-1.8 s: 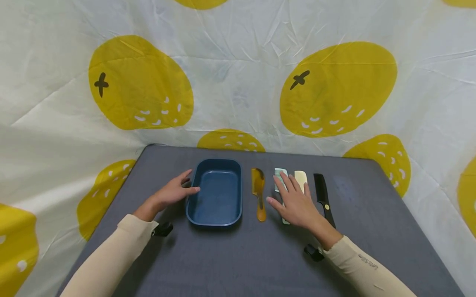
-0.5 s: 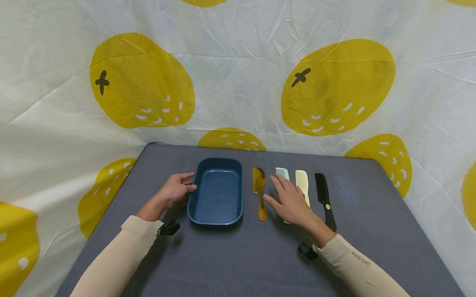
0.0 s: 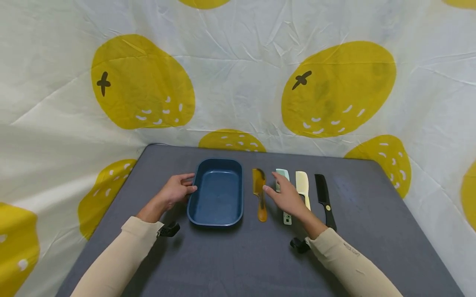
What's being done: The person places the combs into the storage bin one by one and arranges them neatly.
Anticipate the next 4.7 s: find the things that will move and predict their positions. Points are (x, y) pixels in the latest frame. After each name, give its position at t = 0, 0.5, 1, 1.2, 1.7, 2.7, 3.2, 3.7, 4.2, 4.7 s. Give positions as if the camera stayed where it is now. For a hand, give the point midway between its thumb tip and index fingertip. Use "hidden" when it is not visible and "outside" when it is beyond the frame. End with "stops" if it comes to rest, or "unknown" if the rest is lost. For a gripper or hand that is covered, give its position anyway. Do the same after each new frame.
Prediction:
right hand: (273, 180) (273, 180) (268, 185) (268, 185) (267, 187) (264, 187) (263, 191) (262, 186) stops

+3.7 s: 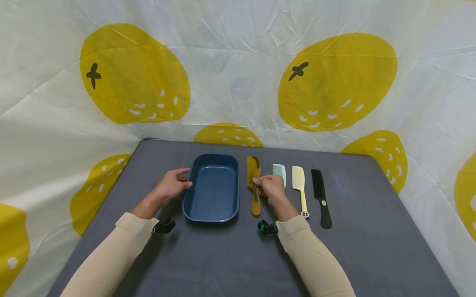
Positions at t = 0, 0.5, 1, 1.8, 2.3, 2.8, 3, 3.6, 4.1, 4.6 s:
amber brown comb: (254, 185) (256, 184) (255, 184) (255, 182) (255, 181) (251, 181) (249, 181) (244, 179) (241, 180) (239, 180)
right hand: (259, 181) (260, 180) (260, 179) (260, 177) (259, 176) (255, 176) (253, 176) (248, 175) (244, 174) (242, 175)

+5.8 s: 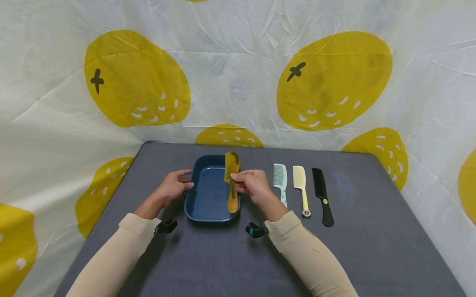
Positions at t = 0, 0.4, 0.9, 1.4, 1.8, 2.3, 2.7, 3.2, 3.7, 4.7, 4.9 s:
amber brown comb: (232, 181) (230, 181) (224, 183) (222, 183) (219, 183) (217, 182) (215, 182) (213, 182) (211, 182) (205, 186) (205, 188)
right hand: (236, 176) (233, 176) (227, 178) (225, 178) (222, 177) (220, 177) (218, 177) (215, 177) (213, 177) (208, 182) (209, 184)

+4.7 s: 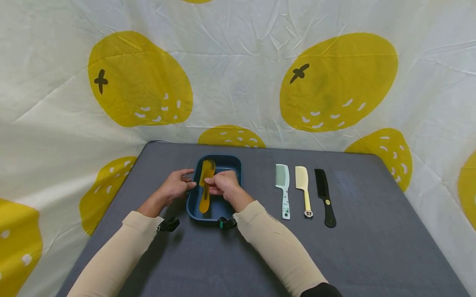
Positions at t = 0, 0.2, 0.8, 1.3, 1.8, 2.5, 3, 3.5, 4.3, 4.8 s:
right hand: (209, 181) (210, 184) (212, 188) (213, 183) (222, 172) (280, 171) (293, 182) (292, 186) (288, 188) (287, 193)

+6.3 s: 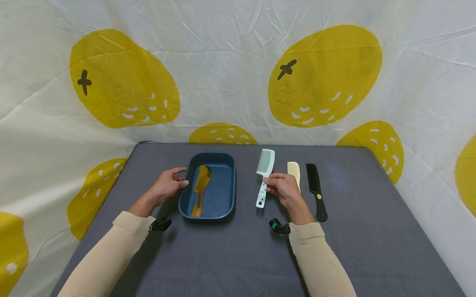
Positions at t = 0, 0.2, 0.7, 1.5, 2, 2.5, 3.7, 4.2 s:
mint green comb: (265, 178) (266, 179) (264, 178) (256, 178) (252, 179) (248, 178) (228, 178) (219, 178)
right hand: (269, 179) (269, 179) (268, 179) (261, 179) (256, 179) (252, 179) (231, 179) (223, 179)

